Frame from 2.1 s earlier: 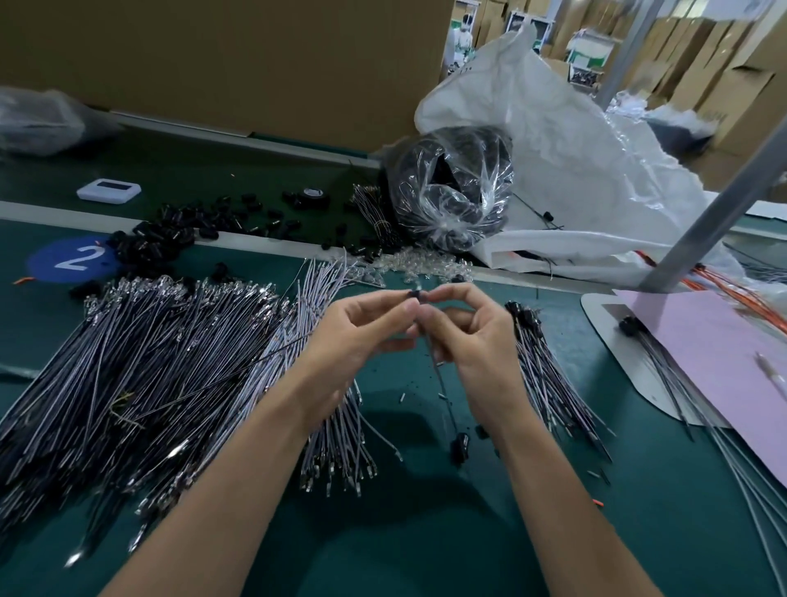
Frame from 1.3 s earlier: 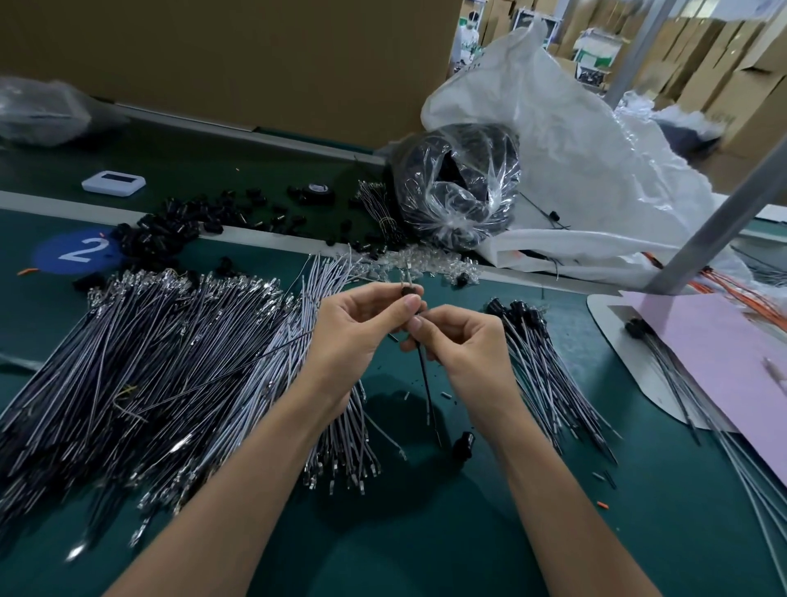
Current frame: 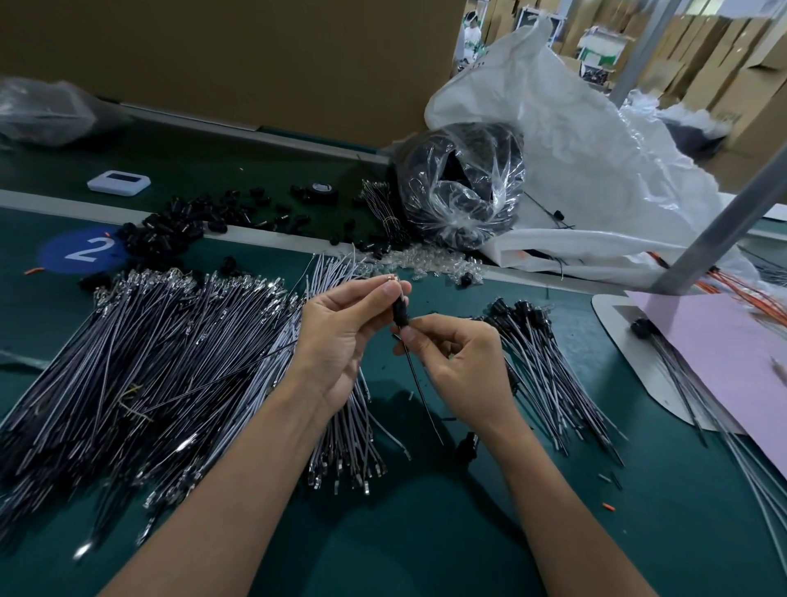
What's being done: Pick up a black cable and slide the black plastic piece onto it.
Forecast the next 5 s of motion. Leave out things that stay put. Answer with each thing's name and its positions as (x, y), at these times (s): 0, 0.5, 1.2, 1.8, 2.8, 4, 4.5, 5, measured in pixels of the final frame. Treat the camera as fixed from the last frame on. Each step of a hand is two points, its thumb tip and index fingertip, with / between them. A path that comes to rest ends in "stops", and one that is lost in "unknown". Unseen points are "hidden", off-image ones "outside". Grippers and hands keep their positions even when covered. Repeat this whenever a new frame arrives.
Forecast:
black plastic socket: (400, 311) (402, 311) (413, 299) (413, 297) (384, 256) (408, 301) (419, 309) (430, 320)
pair of black and white cables: (417, 379) (421, 385) (439, 375) (428, 338) (343, 336) (385, 316) (400, 319) (410, 327)
small clear plastic insert: hidden hidden hidden hidden hidden (434, 281) (437, 300) (442, 313)
left hand: (396, 292)/(402, 284) (408, 300)/(403, 292) (433, 319)/(436, 301) (434, 317)/(436, 284) (402, 270)/(402, 267) (420, 317)/(413, 303) (425, 325)/(422, 306) (433, 338)/(435, 316)
right hand: (404, 331)/(394, 336) (402, 323)/(392, 325) (416, 319)/(403, 312) (411, 315)/(401, 320) (422, 306)/(395, 344) (445, 282)/(431, 280) (449, 294)/(436, 292) (446, 311)/(443, 306)

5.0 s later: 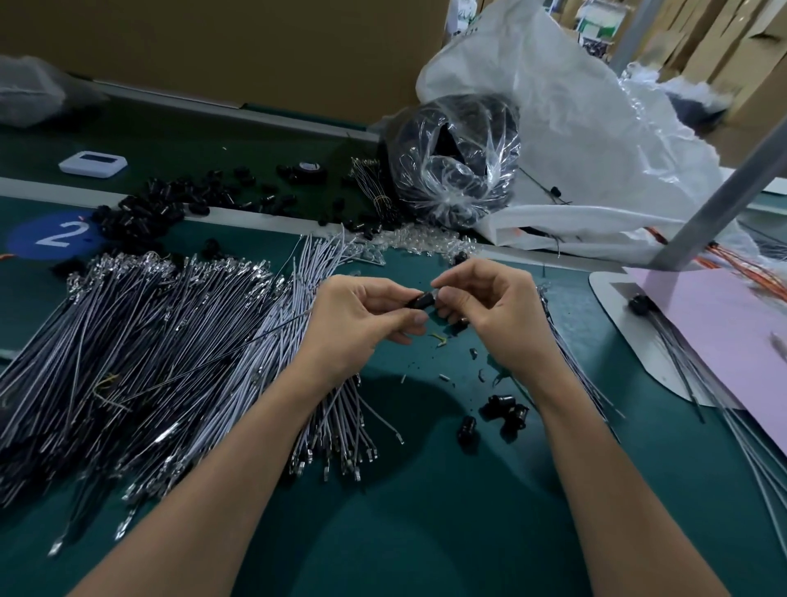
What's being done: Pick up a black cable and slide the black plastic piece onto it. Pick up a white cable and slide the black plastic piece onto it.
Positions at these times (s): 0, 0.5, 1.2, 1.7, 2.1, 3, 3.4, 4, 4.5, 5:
black plastic socket: (422, 300) (425, 309) (650, 235) hidden hidden hidden hidden hidden hidden hidden
pair of black and white cables: (401, 309) (489, 324) (640, 351) hidden hidden hidden hidden hidden hidden hidden
white cable: hidden hidden hidden hidden hidden (463, 320) (456, 322) (429, 310) (442, 289) (516, 265)
black cable: hidden hidden hidden hidden hidden hidden hidden (418, 292) (437, 282) (506, 262)
left hand: (425, 319)/(427, 296) (430, 325)/(435, 307) (321, 221)/(371, 244) (285, 218)/(345, 245) (286, 223)/(338, 251) (250, 296)/(234, 277) (297, 263)/(309, 250) (400, 290)/(413, 285) (418, 350)/(438, 362) (401, 292)/(434, 292)
right hand: (438, 291)/(435, 286) (436, 310)/(434, 304) (663, 221)/(637, 218) (377, 319)/(392, 341) (344, 310)/(347, 339) (462, 258)/(446, 268) (450, 267)/(437, 276) (423, 276)/(418, 282) (433, 269)/(424, 275) (507, 261)/(504, 260)

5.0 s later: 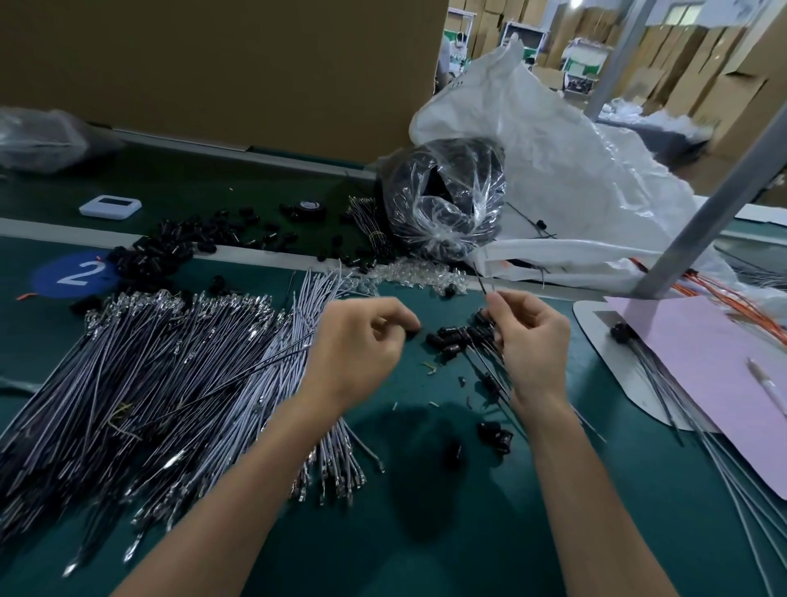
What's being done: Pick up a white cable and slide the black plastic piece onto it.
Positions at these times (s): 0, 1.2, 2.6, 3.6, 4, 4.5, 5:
white cable: (497, 299) (443, 322) (443, 322) (443, 322) (444, 323) (436, 330) (425, 332)
black cable: (488, 297) (436, 333) (443, 325) (443, 324) (444, 325) (436, 332) (425, 335)
black plastic socket: (411, 332) (399, 331) (396, 313) (397, 315) (402, 317) (425, 328) (424, 332)
left hand: (391, 325)/(421, 326) (404, 343)/(410, 325) (390, 317)/(390, 306) (391, 318)/(393, 308) (396, 322)/(398, 312) (417, 332)/(417, 321) (419, 324)/(421, 323)
right hand: (489, 295)/(486, 294) (448, 327)/(443, 326) (454, 326)/(451, 318) (454, 322)/(451, 319) (454, 324)/(451, 321) (438, 331)/(434, 326) (427, 338)/(425, 330)

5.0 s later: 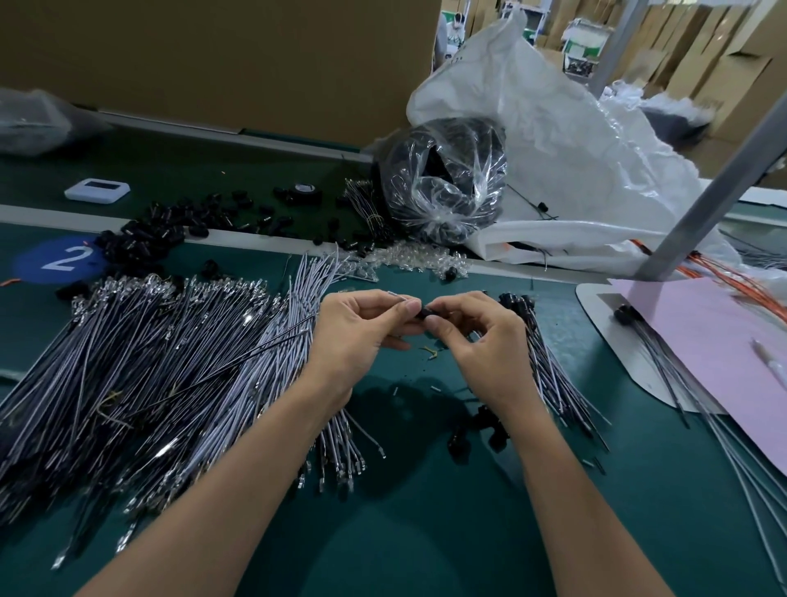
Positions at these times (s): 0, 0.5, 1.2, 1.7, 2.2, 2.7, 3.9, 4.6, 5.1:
white cable: (425, 314) (419, 284) (416, 329) (431, 320) (449, 338) (401, 372) (419, 368) stops
black cable: (425, 316) (419, 287) (431, 353) (426, 356) (468, 352) (413, 377) (424, 374) stops
black plastic socket: (424, 314) (470, 290) (471, 288) (449, 294) (490, 277) (425, 299) (398, 286) (399, 306) (400, 308)
left hand: (418, 305)/(421, 305) (367, 282)/(368, 278) (352, 252)/(417, 284) (445, 329)/(452, 343) (471, 366)/(482, 387) (426, 317)/(427, 299) (409, 295)/(406, 286) (394, 283)/(403, 274) (397, 288)/(398, 277)
right hand: (427, 320)/(426, 312) (470, 295)/(471, 287) (474, 284)/(457, 282) (454, 289)/(437, 285) (492, 277)/(469, 271) (428, 306)/(417, 314) (394, 329)/(393, 330) stops

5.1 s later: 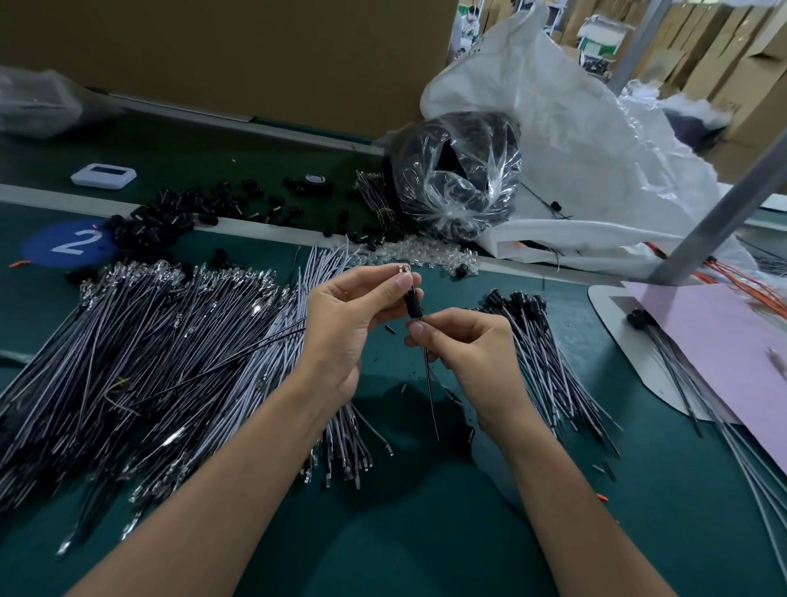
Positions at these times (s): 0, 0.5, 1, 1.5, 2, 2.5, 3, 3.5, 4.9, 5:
white cable: (428, 367) (430, 372) (434, 384) (434, 383) (442, 365) (436, 363) (404, 309) (348, 330) (390, 317) (392, 317)
black cable: (430, 373) (431, 378) (435, 384) (436, 383) (446, 374) (442, 371) (405, 309) (350, 333) (390, 319) (392, 319)
black plastic socket: (413, 304) (414, 306) (416, 307) (418, 306) (427, 290) (420, 276) (377, 236) (380, 272) (410, 309) (413, 309)
left hand: (411, 283)/(413, 272) (411, 284)/(412, 276) (425, 294)/(416, 289) (417, 293)/(412, 291) (439, 312)/(442, 294) (431, 296)/(434, 275) (391, 260)/(398, 246) (379, 282)/(382, 280) (412, 321)/(415, 306) (412, 321)/(416, 306)
right hand: (410, 328)/(409, 330) (409, 330)/(411, 334) (407, 325)/(407, 325) (407, 320)/(409, 309) (423, 313)/(421, 308) (411, 320)/(412, 325) (399, 323)/(398, 327) (478, 303)/(461, 292) (429, 303)/(428, 292) (428, 307)/(426, 295)

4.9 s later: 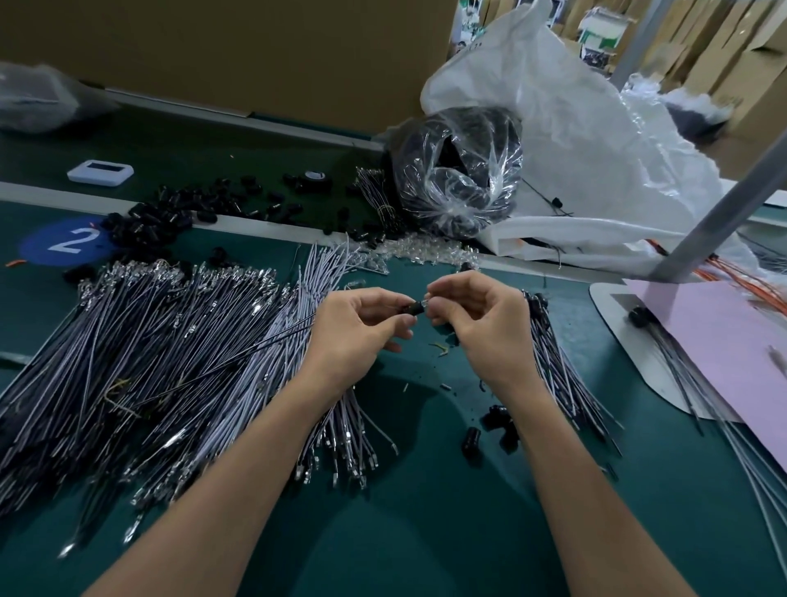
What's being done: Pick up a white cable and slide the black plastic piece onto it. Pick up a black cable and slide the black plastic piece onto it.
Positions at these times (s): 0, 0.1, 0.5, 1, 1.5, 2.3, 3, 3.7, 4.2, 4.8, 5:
white cable: (391, 316) (393, 316) (454, 319) (544, 322) (652, 327) hidden hidden hidden hidden hidden hidden
black cable: (391, 319) (393, 319) (455, 322) (546, 326) (656, 331) hidden hidden hidden hidden hidden hidden
black plastic socket: (412, 309) (414, 309) (423, 315) (429, 323) (654, 262) hidden hidden hidden hidden hidden hidden
white cable: hidden hidden hidden hidden hidden (352, 337) (475, 332) (432, 311) (423, 278) stops
black cable: hidden hidden hidden hidden hidden hidden hidden (361, 284) (418, 280) (407, 268) (402, 263)
left hand: (414, 320)/(417, 306) (414, 321)/(417, 305) (420, 326)/(424, 306) (430, 333)/(435, 312) (338, 243)/(384, 270) (291, 243)/(342, 270) (263, 333)/(281, 321) (361, 294)/(363, 296) (390, 269)/(410, 261) (423, 273)/(423, 270) (416, 268)/(416, 267)
right hand: (430, 302)/(430, 291) (430, 306)/(427, 294) (431, 319)/(435, 316) (436, 325)/(437, 319) (669, 244)/(638, 250) (353, 348)/(354, 370) (467, 280)/(454, 277) (433, 282)/(425, 281) (433, 285)/(423, 286) (429, 285)/(423, 289) (429, 286)/(420, 292)

